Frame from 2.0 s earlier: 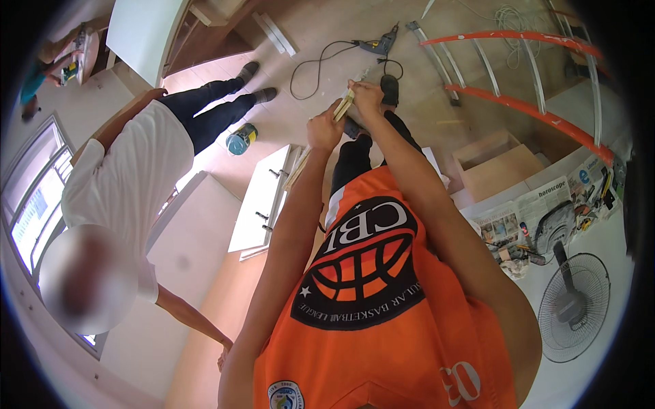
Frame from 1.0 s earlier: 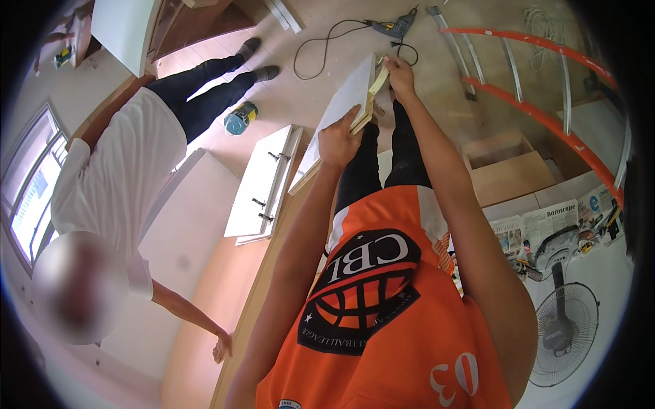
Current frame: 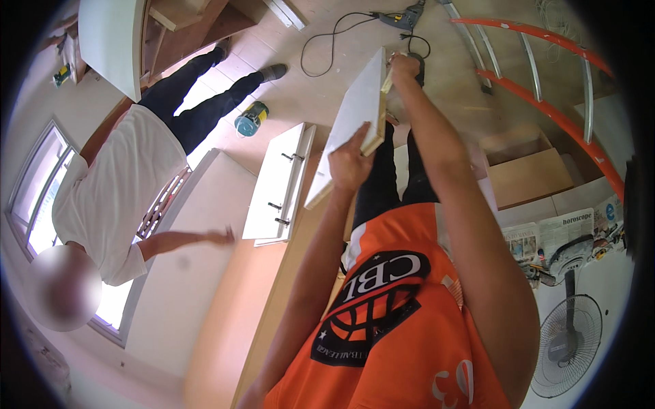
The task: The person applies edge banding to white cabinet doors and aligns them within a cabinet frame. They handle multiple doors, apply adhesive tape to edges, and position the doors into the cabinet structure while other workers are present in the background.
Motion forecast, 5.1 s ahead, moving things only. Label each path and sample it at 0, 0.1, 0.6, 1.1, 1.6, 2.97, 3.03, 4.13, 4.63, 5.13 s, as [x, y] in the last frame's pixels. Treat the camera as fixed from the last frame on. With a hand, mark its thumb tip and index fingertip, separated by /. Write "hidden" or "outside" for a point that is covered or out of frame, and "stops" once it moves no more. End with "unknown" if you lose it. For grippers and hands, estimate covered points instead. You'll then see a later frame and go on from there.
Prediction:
white cabinet door with hinges: [353, 121] [353, 121] [345, 107] [352, 104] [354, 108] [343, 121] [343, 119] [319, 167] [285, 207] [290, 237]
cream edge banding strip: [388, 80] [391, 79] [379, 72] [380, 67] [380, 67] hidden hidden hidden hidden [444, 231]
left hand: [370, 150]/[366, 125] [374, 154]/[370, 128] [356, 146]/[351, 115] [363, 130]/[360, 111] [363, 128]/[355, 105] [361, 137]/[356, 106] [359, 136]/[352, 104] [301, 229]/[293, 211] [238, 233]/[218, 220] [183, 261]/[163, 232]
right hand: [394, 59]/[392, 60] [395, 58]/[393, 58] [376, 43]/[379, 53] [368, 103]/[363, 97] [366, 105]/[364, 104] [381, 56]/[380, 54] [379, 53]/[377, 52] [390, 126]/[385, 115] [369, 191]/[380, 176] [389, 230]/[412, 216]

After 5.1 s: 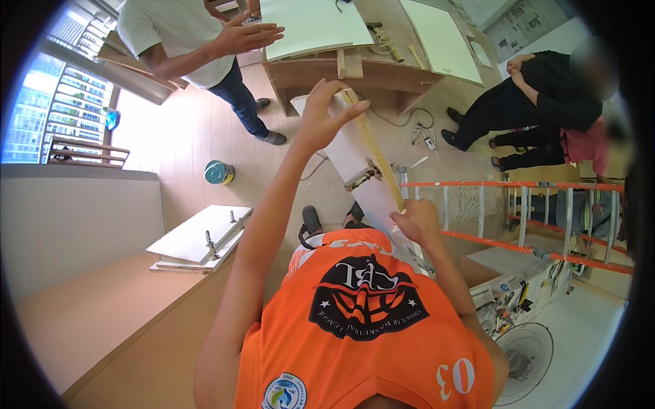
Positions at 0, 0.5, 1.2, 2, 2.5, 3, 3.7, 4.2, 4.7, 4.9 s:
white cabinet door with hinges: [360, 174] [431, 141] [452, 73] [426, 29] [417, 30] [418, 35] [417, 35] [416, 35] [419, 36] [419, 40]
cream edge banding strip: [409, 245] [436, 229] [480, 127] [448, 40] [422, 21] [413, 14] [428, 14] [426, 13] [440, 22] [454, 27]
left hand: [360, 107]/[351, 94] [491, 78]/[477, 73] outside outside outside outside outside outside outside outside
right hand: [393, 215]/[406, 211] [439, 207]/[450, 207] [474, 89]/[479, 91] [436, 14]/[447, 18] [414, 1]/[424, 2] outside outside/[421, 1] outside/[422, 0] [435, 2]/[438, 7] [447, 7]/[451, 12]

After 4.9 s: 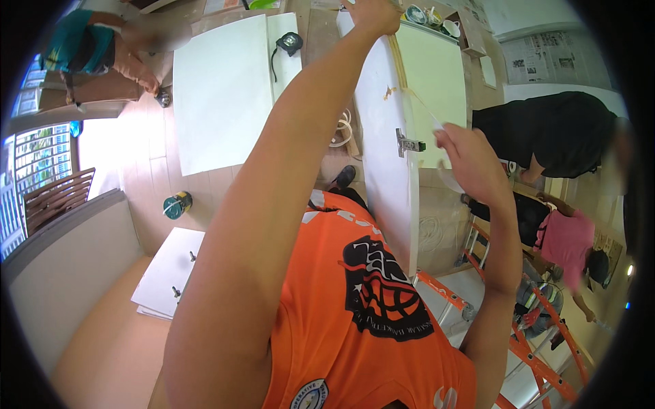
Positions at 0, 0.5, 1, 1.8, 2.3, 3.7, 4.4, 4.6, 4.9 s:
cream edge banding strip: [442, 148] [442, 183] [439, 200] [417, 139] [442, 136] [442, 133] [449, 231] [448, 255] [454, 287]
left hand: [387, 9]/[379, 5] [384, 7]/[372, 1] [388, 8]/outside [394, 22]/outside [395, 25]/outside [391, 20]/outside [386, 22]/outside [385, 19]/outside [384, 17]/outside
right hand: [440, 139]/[444, 142] [448, 196]/[450, 201] [450, 236]/[455, 234] [431, 141]/[426, 113] [438, 127]/[430, 110] [452, 120]/[443, 121] [456, 212]/[449, 227] [465, 240]/[449, 256] [472, 271]/[452, 286]

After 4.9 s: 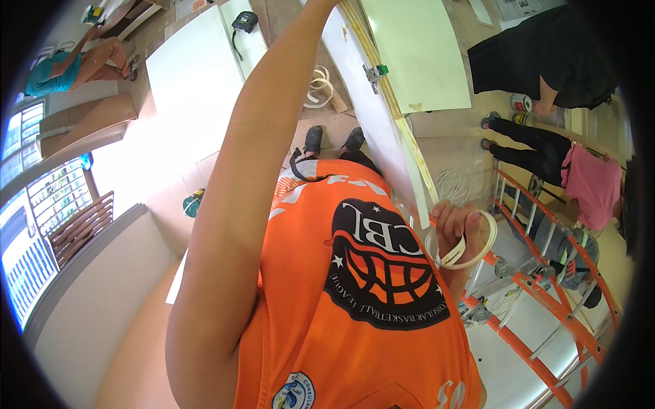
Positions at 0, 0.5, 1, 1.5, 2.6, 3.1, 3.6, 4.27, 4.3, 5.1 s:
white cabinet door with hinges: [368, 82] [370, 90] [372, 83] [376, 80] [364, 89] [358, 92] [360, 97] [362, 100] [358, 92] [361, 49]
cream edge banding strip: [464, 237] [479, 285] [415, 168] [410, 162] [443, 215] [461, 272] [469, 310] [482, 261] [486, 235] [381, 113]
right hand: [482, 214]/[463, 236] [502, 276]/[479, 286] [418, 164]/[430, 130] [426, 156]/[425, 144] [462, 198]/[442, 216] [470, 270]/[451, 279] [478, 302]/[468, 311] [494, 267]/[490, 263] [496, 257]/[494, 248] [323, 66]/[328, 62]

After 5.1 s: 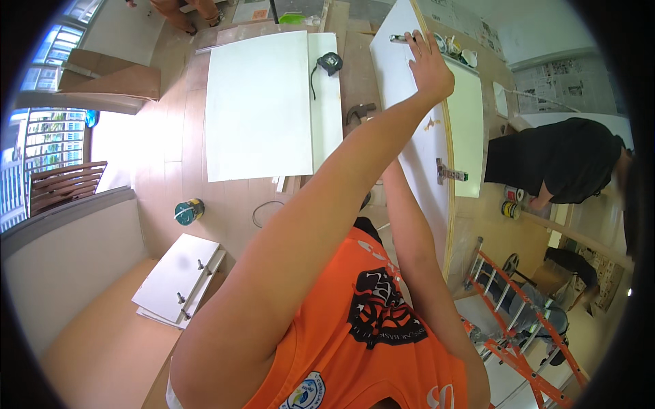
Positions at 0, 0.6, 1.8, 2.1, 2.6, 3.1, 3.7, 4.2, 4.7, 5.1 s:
white cabinet door with hinges: [422, 128] [421, 117] [423, 129] [418, 118] [416, 131] [446, 122] [472, 95] [428, 90] [254, 156] [190, 245]
cream edge banding strip: [424, 189] [370, 118] [371, 89] [371, 89] [371, 89] [371, 89] hidden hidden hidden hidden
left hand: [441, 70]/[425, 35] [439, 67]/[425, 33] [419, 86]/[409, 61] [386, 169]/[378, 171] [395, 190]/[393, 201] [403, 183]/[405, 189] [379, 152]/[386, 149] [322, 168]/[324, 152] [265, 234]/[259, 216] [250, 266]/[244, 254]
right hand: [374, 126]/[377, 124] [376, 122]/[379, 111] [426, 202]/[445, 199] [420, 183]/[435, 182] [434, 188]/[441, 181] [465, 230]/[475, 215] [477, 271]/[495, 245] [499, 242]/[522, 215] [445, 203]/[443, 178] [313, 282]/[295, 242]

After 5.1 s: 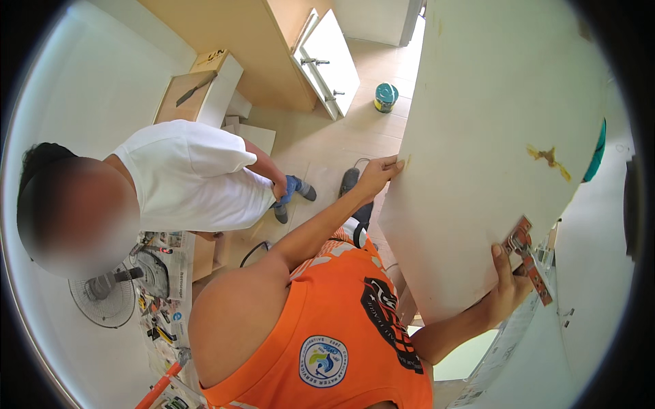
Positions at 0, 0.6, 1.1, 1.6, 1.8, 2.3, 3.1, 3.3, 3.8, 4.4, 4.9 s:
white cabinet door with hinges: [486, 143] [410, 110] [378, 143] [359, 154] [357, 161] [332, 152] [281, 130] [279, 126] [275, 123] [274, 117] [271, 115]
left hand: [403, 165]/[406, 160] [357, 139]/[355, 133] [333, 148]/[329, 143] [318, 155]/[316, 153] [318, 155]/[315, 162] [298, 137]/[293, 148] [246, 121]/[248, 126] [243, 120]/[245, 125] [238, 109]/[239, 114] [237, 116]/[239, 112] [240, 108]/[239, 107]
right hand: [499, 245]/[514, 237] [450, 126]/[456, 121] [421, 144]/[424, 149] [397, 154]/[396, 162] [391, 159]/[390, 168] [377, 148]/[376, 157] [322, 127]/[324, 134] [312, 125]/[316, 132] [306, 126]/[305, 130] [304, 121]/[303, 126] [302, 117]/[301, 122]

